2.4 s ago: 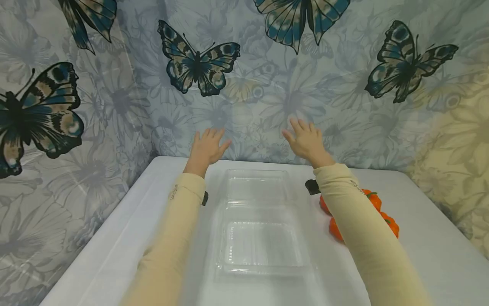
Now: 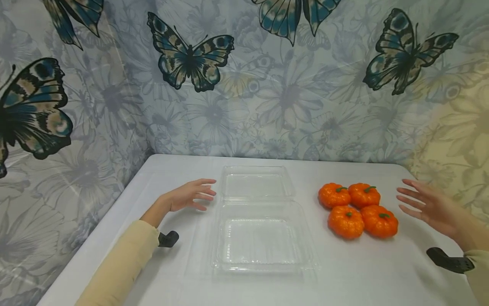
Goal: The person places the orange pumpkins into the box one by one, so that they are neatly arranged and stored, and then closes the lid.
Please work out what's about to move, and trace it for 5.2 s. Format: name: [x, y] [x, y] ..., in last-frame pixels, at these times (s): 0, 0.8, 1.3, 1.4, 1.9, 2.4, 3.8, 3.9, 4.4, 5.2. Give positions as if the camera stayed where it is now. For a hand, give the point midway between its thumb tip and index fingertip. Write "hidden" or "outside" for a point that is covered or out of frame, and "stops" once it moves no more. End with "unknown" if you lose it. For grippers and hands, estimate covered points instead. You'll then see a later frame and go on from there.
clear plastic clamshell box: [260, 218] [260, 218] [259, 216] [259, 215] [260, 210] stops
small orange pumpkin: [379, 221] [379, 221] [381, 223] [382, 224] [383, 223] [387, 217] [326, 176] [321, 176] [293, 178] [265, 183]
left hand: [219, 185] [234, 199] [237, 197] [237, 195] [237, 190] stops
right hand: [418, 183] [399, 210] [399, 215] [400, 216] [402, 216] [407, 210] [341, 170] [335, 170] [306, 171] [274, 177]

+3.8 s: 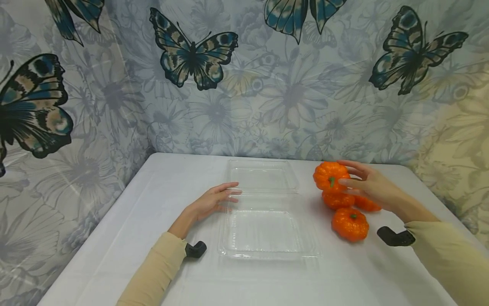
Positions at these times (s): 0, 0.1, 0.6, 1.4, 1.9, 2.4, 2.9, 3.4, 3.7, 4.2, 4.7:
small orange pumpkin: [332, 177] [326, 177] [298, 179] [269, 184] [254, 192] [249, 200] [244, 206] stops
right hand: [347, 171] [341, 171] [311, 172] [279, 178] [264, 187] [260, 196] [255, 202] [257, 204] [257, 205] [258, 205] [265, 196]

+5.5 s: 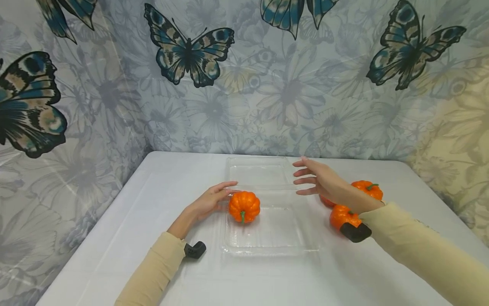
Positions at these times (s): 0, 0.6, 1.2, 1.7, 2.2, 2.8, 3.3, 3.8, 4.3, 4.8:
small orange pumpkin: [347, 219] [347, 219] [347, 219] [347, 219] [349, 220] [348, 221] [348, 214] [345, 203] [344, 198] [340, 188]
right hand: [304, 162] [346, 162] [379, 183] [371, 206] [365, 211] [362, 213] [362, 207] [367, 197] [365, 193] [359, 180]

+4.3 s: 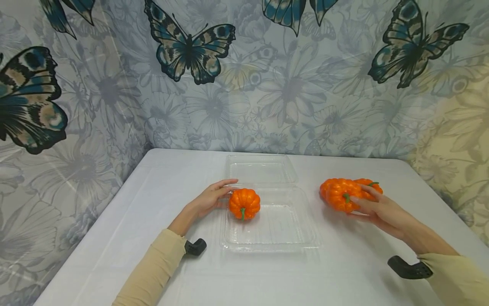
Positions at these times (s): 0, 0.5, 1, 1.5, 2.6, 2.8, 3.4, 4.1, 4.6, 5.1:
small orange pumpkin: [345, 196] [341, 186] [335, 180] [324, 179] [284, 186] [278, 190] [263, 198] [258, 207] [250, 218] [249, 222]
right hand: [366, 191] [360, 178] [353, 168] [340, 171] [296, 179] [288, 181] [274, 191] [266, 195] [256, 207] [254, 215]

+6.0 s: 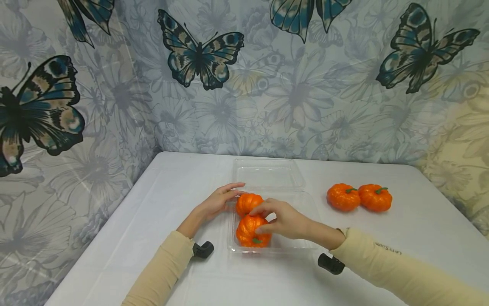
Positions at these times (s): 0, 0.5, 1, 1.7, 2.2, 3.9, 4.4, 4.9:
right hand: [260, 225] [262, 220] [281, 185] [323, 163] [359, 160] [401, 192] [392, 191] [395, 190]

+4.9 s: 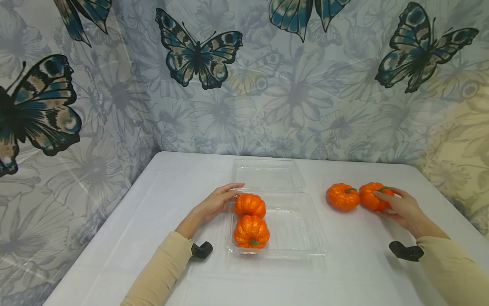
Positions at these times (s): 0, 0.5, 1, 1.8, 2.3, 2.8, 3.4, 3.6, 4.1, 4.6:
small orange pumpkin: [376, 196] [380, 186] [372, 179] [347, 178] [331, 183] [315, 188] [294, 195] [290, 199] [286, 205] [284, 209]
right hand: [394, 190] [396, 178] [385, 170] [357, 170] [337, 179] [319, 186] [299, 194] [296, 196] [291, 203] [289, 208]

